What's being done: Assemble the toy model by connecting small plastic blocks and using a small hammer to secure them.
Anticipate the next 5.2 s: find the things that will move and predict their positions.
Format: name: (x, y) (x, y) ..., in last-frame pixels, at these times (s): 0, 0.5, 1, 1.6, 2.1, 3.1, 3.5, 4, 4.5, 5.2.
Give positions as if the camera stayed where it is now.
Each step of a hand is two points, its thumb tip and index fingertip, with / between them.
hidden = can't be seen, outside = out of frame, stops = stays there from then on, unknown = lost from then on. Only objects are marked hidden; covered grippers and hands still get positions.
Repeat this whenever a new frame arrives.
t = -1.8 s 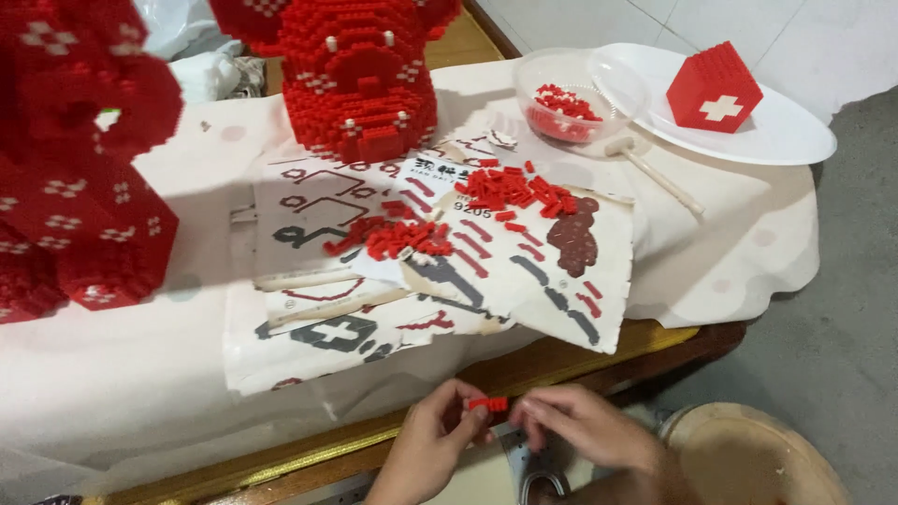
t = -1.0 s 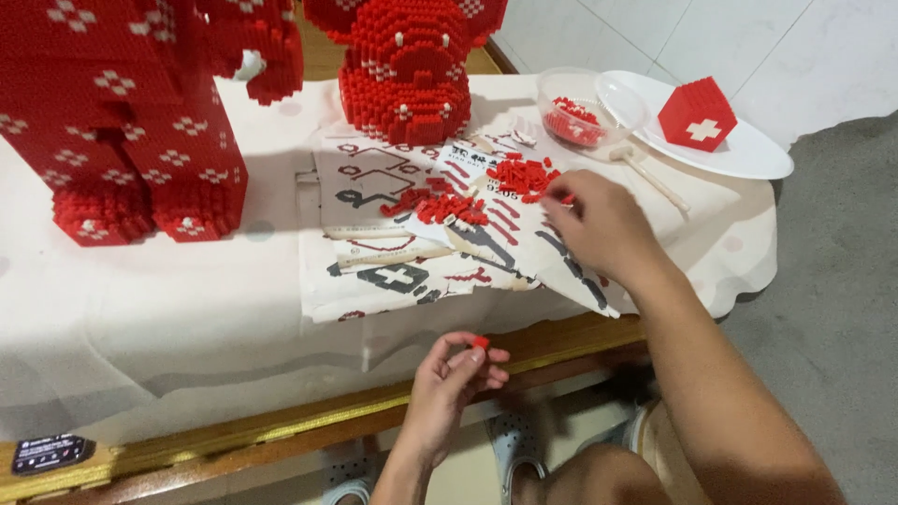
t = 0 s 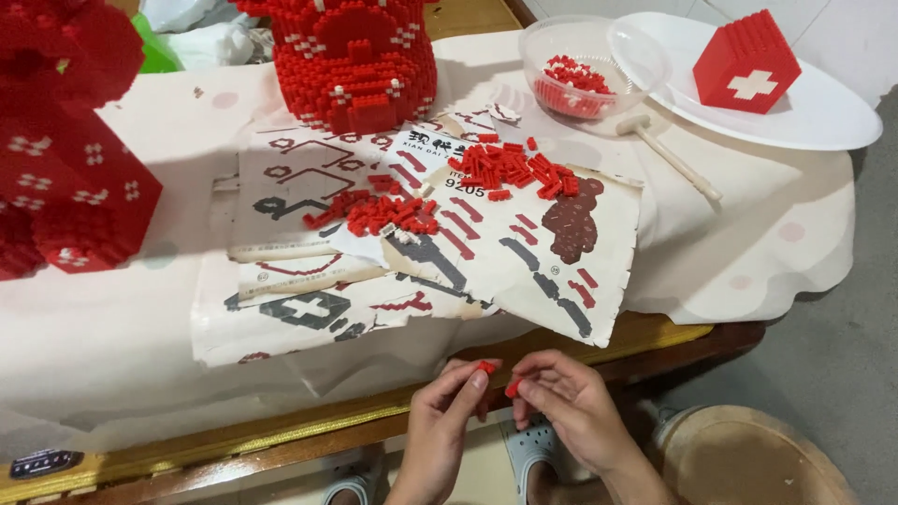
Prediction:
small red block assembly: (484, 369) (489, 369) (502, 378) (499, 377) (497, 383) (468, 369) (467, 370) (479, 369) (495, 364) (498, 368)
small red plastic block: (514, 389) (516, 363) hidden hidden hidden hidden hidden hidden hidden hidden
small red plastic block: (500, 195) (500, 195) (500, 195) (500, 195) (500, 195) (497, 194) (491, 197) (530, 386) (506, 364) hidden
left hand: (486, 377)/(501, 363) (490, 383)/(494, 364) (506, 397)/(507, 370) (501, 397)/(503, 370) (494, 391)/(502, 380) (458, 368)/(476, 362) (455, 364)/(475, 359) (468, 374)/(480, 366) (484, 374)/(493, 360) (490, 385)/(496, 366)
right hand: (522, 388)/(515, 375) (520, 376)/(517, 359) (511, 384)/(511, 374) (512, 389)/(510, 381) (506, 397)/(508, 389) (511, 199)/(504, 191) (500, 203)/(496, 199) (541, 402)/(529, 380) (518, 379)/(529, 370) (508, 382)/(525, 381)

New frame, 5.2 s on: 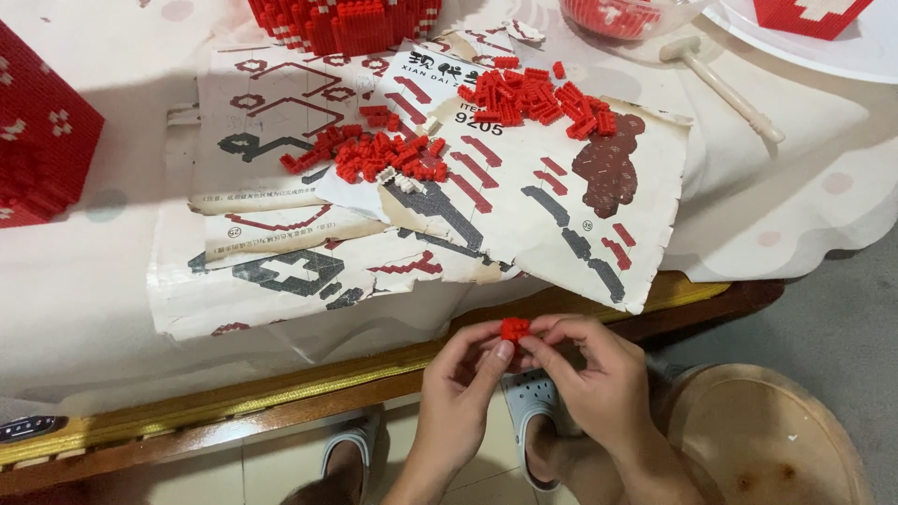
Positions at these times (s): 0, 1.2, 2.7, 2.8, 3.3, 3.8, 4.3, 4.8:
right hand: (525, 346)/(544, 346) (518, 350)/(520, 346) stops

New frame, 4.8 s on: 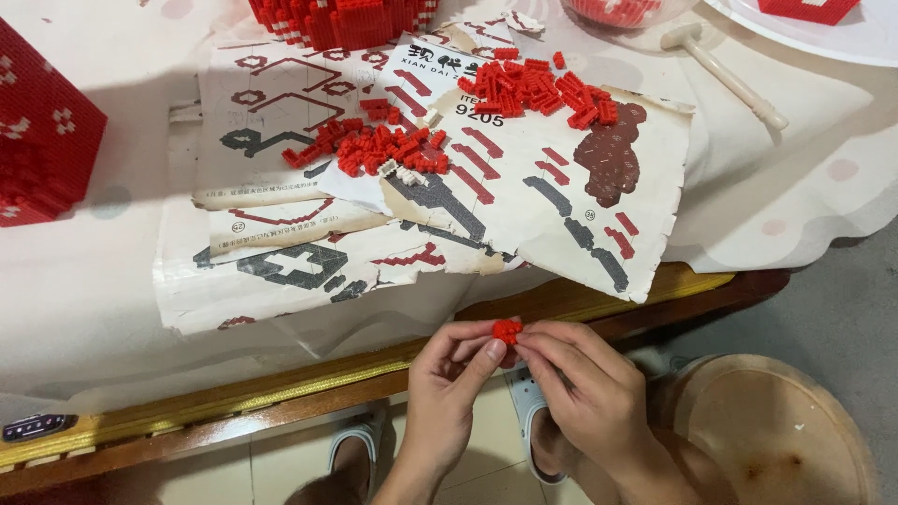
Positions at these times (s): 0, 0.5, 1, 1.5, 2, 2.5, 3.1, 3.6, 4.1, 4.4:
small red block assembly: (505, 332) (506, 334) (509, 335) (509, 336) (509, 336) (499, 336) (491, 348) stops
left hand: (500, 348)/(500, 332) (499, 348)/(500, 334) (501, 352)/(501, 333) (500, 351)/(502, 332) (501, 352)/(500, 337) (489, 349)/(487, 339) (490, 366)/(488, 330) (490, 388)/(493, 326) (491, 376)/(496, 337) (480, 365)/(494, 336)
right hand: (527, 345)/(521, 339) (526, 345)/(520, 339) (533, 347)/(525, 342) (529, 348)/(524, 342) (532, 347)/(523, 338) (510, 346)/(514, 342) (513, 356)/(500, 345) (523, 360)/(509, 351) (527, 362)/(515, 346) (516, 368)/(513, 342)

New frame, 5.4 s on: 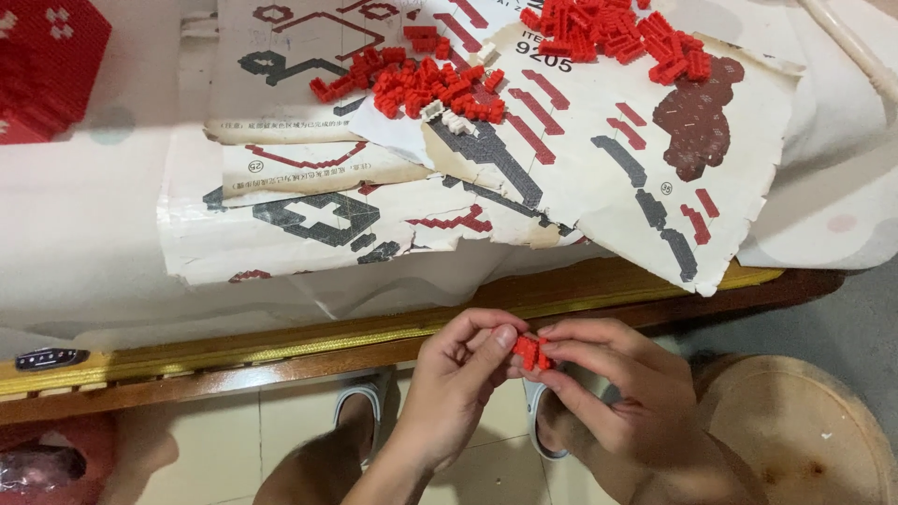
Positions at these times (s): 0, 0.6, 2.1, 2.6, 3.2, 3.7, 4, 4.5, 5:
small red block assembly: (526, 351) (528, 346) (522, 323) (530, 329) (535, 333) (540, 335) (542, 337) stops
small red plastic block: (543, 358) (579, 347) (533, 331) hidden hidden hidden hidden hidden hidden
left hand: (509, 334)/(523, 329) (521, 353)/(532, 335) (520, 339)/(525, 308) (528, 349)/(528, 301) (532, 353)/(538, 313) (535, 354)/(543, 314) (536, 358)/(544, 315) stops
right hand: (542, 373)/(550, 352) (588, 356)/(580, 338) (544, 344)/(536, 327) (551, 352)/(545, 344) (556, 356)/(549, 340) (559, 355)/(562, 349) stops

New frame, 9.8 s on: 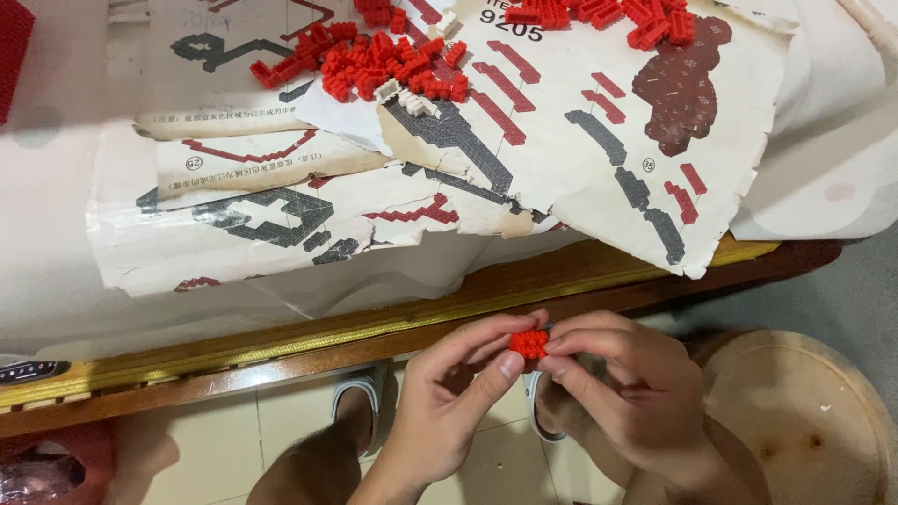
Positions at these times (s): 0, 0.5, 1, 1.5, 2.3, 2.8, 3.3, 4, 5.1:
left hand: (518, 362)/(532, 324) (520, 364)/(532, 327) (519, 361)/(534, 330) (519, 363)/(534, 332) (519, 362)/(532, 332) (519, 362)/(532, 336) (527, 364)/(529, 333) (520, 359)/(521, 335) (511, 349)/(513, 327)

